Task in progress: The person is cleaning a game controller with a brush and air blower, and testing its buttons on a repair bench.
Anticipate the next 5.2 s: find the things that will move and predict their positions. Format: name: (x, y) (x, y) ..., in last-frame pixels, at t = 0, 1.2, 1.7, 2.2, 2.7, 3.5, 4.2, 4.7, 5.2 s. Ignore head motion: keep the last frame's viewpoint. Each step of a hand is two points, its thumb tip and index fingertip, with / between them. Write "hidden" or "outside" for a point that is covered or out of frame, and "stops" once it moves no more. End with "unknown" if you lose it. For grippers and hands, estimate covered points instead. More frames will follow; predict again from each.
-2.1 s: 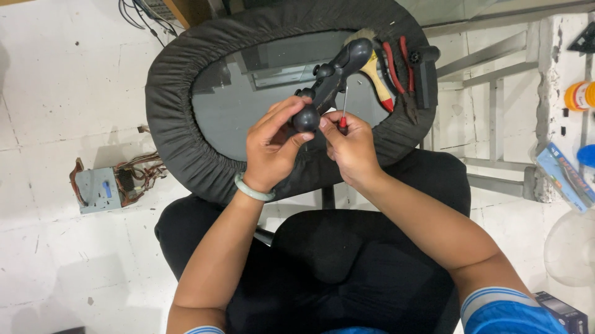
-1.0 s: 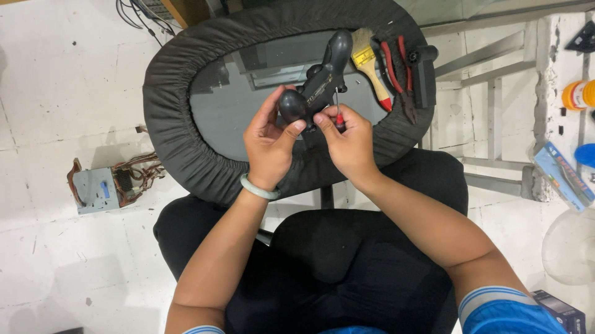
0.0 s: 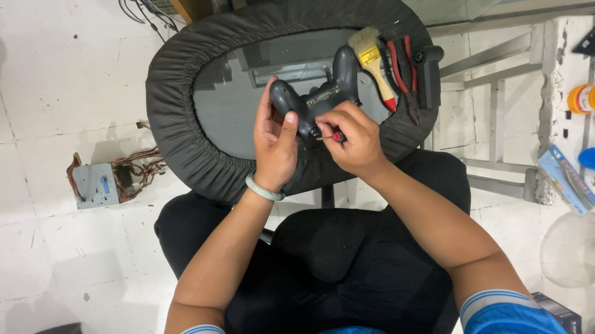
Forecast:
black game controller: (320, 96) (316, 101) (314, 102) (314, 101) (316, 101) (316, 102) (316, 103) (304, 97) (302, 97)
small screwdriver with red and clear handle: (337, 136) (340, 130) (338, 131) (338, 131) (328, 141) (333, 136) (334, 135) (350, 113) (338, 128)
left hand: (290, 112)/(267, 81) (301, 119)/(300, 108) (304, 121)/(298, 110) (302, 121)/(295, 112) (304, 122)/(298, 116) (304, 120)/(295, 114) (309, 122)/(290, 119) (295, 113)/(275, 114) (292, 111)/(274, 115)
right hand: (322, 119)/(317, 119) (317, 117)/(313, 121) (311, 119)/(311, 122) (312, 119)/(311, 122) (318, 121)/(319, 125) (313, 123)/(313, 120) (313, 122)/(315, 122) (349, 114)/(355, 109) (342, 128)/(339, 130)

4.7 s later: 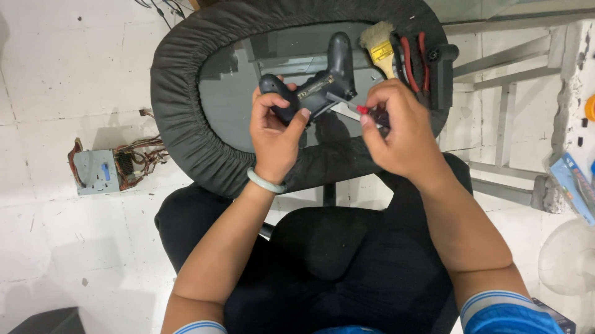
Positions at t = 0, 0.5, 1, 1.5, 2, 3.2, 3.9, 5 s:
black game controller: (314, 91) (312, 91) (313, 91) (318, 90) (265, 73) (323, 89) (328, 94) (330, 94)
small screwdriver with red and clear handle: (363, 110) (349, 125) (344, 124) (341, 127) (338, 122) (333, 114) (342, 112) (347, 112)
left hand: (305, 107)/(284, 108) (302, 106)/(282, 109) (303, 107)/(286, 111) (307, 111)/(299, 119) (252, 90)/(232, 87) (310, 117)/(305, 125) (317, 131)/(314, 139) (319, 130)/(316, 143)
right hand: (361, 111)/(368, 106) (353, 126)/(350, 128) (350, 126)/(345, 127) (345, 131)/(343, 131) (333, 136)/(340, 130) (314, 120)/(318, 119) (321, 125)/(326, 126) (321, 127)/(324, 126)

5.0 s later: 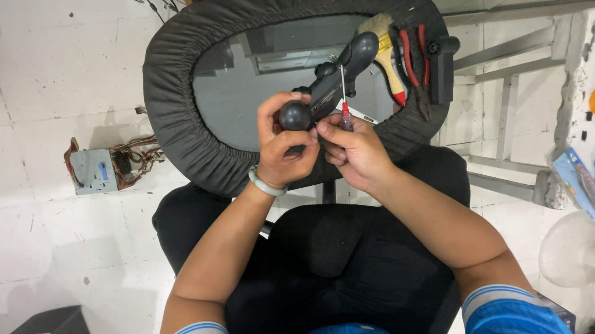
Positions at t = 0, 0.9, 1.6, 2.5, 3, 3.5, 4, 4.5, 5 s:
black game controller: (326, 90) (327, 94) (310, 84) (308, 82) (309, 82) (300, 78) (298, 77) (306, 78) (284, 96)
small screwdriver with red and clear handle: (345, 108) (348, 106) (346, 103) (349, 128) (345, 130) (337, 137) (338, 133) (338, 133) (325, 133)
left hand: (316, 127)/(313, 141) (315, 127)/(310, 143) (303, 116)/(293, 132) (300, 117)/(288, 134) (302, 117)/(291, 135) (290, 115)/(293, 129) (289, 119)/(297, 129) (297, 120)/(279, 96) (294, 111)/(267, 73)
right hand: (319, 124)/(321, 123) (315, 128)/(321, 125) (357, 112)/(352, 103) (358, 134)/(365, 121) (354, 137)/(359, 126) (341, 143)/(345, 140) (343, 140)/(341, 134) (340, 139)/(349, 138) (323, 139)/(331, 128)

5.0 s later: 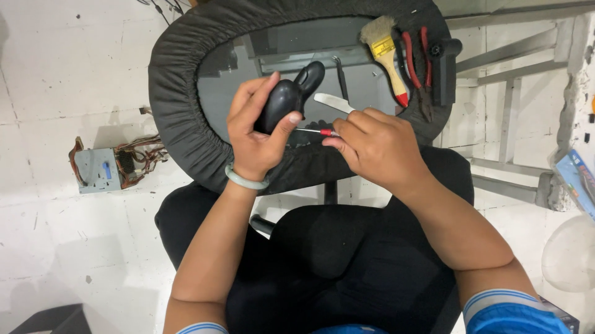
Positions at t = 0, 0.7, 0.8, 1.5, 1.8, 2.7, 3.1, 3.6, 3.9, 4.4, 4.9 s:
black game controller: (289, 96) (292, 101) (291, 100) (293, 105) (286, 104) (306, 118) (319, 135) (317, 125) (313, 120) (312, 125) (309, 128)
small screwdriver with red and clear handle: (329, 133) (329, 136) (330, 136) (323, 144) (319, 139) (322, 147) (330, 138) (352, 128) (337, 104) (330, 102) (319, 123)
left hand: (298, 111)/(272, 73) (301, 111)/(292, 74) (302, 110)/(292, 75) (304, 110)/(297, 76) (297, 112)/(290, 78) (281, 109)/(280, 81) (280, 116)/(291, 85) (276, 102)/(281, 77) (282, 97)/(283, 79) (285, 98)/(281, 82) (291, 120)/(284, 86)
right hand: (326, 139)/(334, 128) (326, 134)/(330, 153) (324, 144)/(330, 133) (318, 138)/(319, 154) (314, 137)/(319, 137) (325, 155)/(322, 150) (338, 144)/(349, 128) (351, 133)/(339, 114) (373, 79)/(341, 95) (345, 92)/(332, 85) (319, 126)/(319, 120)

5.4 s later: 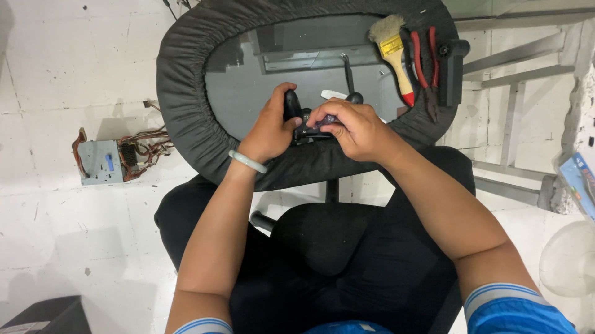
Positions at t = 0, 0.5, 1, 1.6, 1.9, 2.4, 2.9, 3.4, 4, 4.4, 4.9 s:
black game controller: (316, 124) (318, 125) (324, 116) (325, 110) (327, 108) (329, 110) (330, 101) (323, 94) stops
small screwdriver with red and clear handle: (321, 122) (318, 128) (312, 140) (329, 142) (331, 138) (330, 145) (320, 139) (334, 130) (325, 135) (329, 136) (323, 134)
left hand: (299, 118)/(293, 85) (299, 117)/(293, 85) (304, 120)/(296, 93) (308, 119)/(294, 99) (307, 120)/(293, 100) (309, 123)/(296, 103) (305, 115)/(289, 100) (302, 112)/(281, 99) (306, 116)/(284, 105) stops
right hand: (318, 124)/(315, 121) (311, 131)/(310, 126) (321, 136)/(329, 146) (339, 139)/(344, 152) (334, 145)/(347, 155) (333, 144)/(345, 157) (329, 140)/(325, 125) (337, 133)/(351, 138) (324, 130)/(336, 130) (336, 140)/(342, 141) (325, 130)/(339, 129)

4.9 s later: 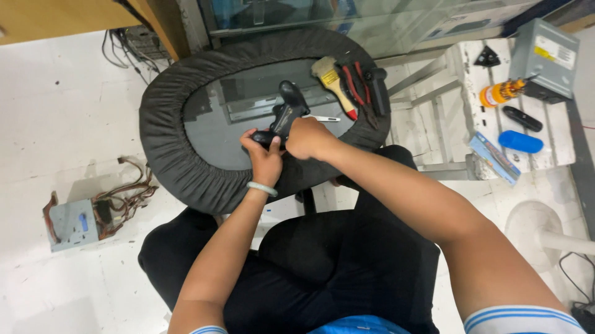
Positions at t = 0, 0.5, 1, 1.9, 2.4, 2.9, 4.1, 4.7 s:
right hand: (291, 142)/(302, 142) (290, 146)/(294, 151) (289, 152)/(301, 122) (295, 138)/(307, 147) (297, 144)/(302, 147) (297, 139)/(305, 145) (296, 139)/(303, 147) (298, 134)/(306, 135)

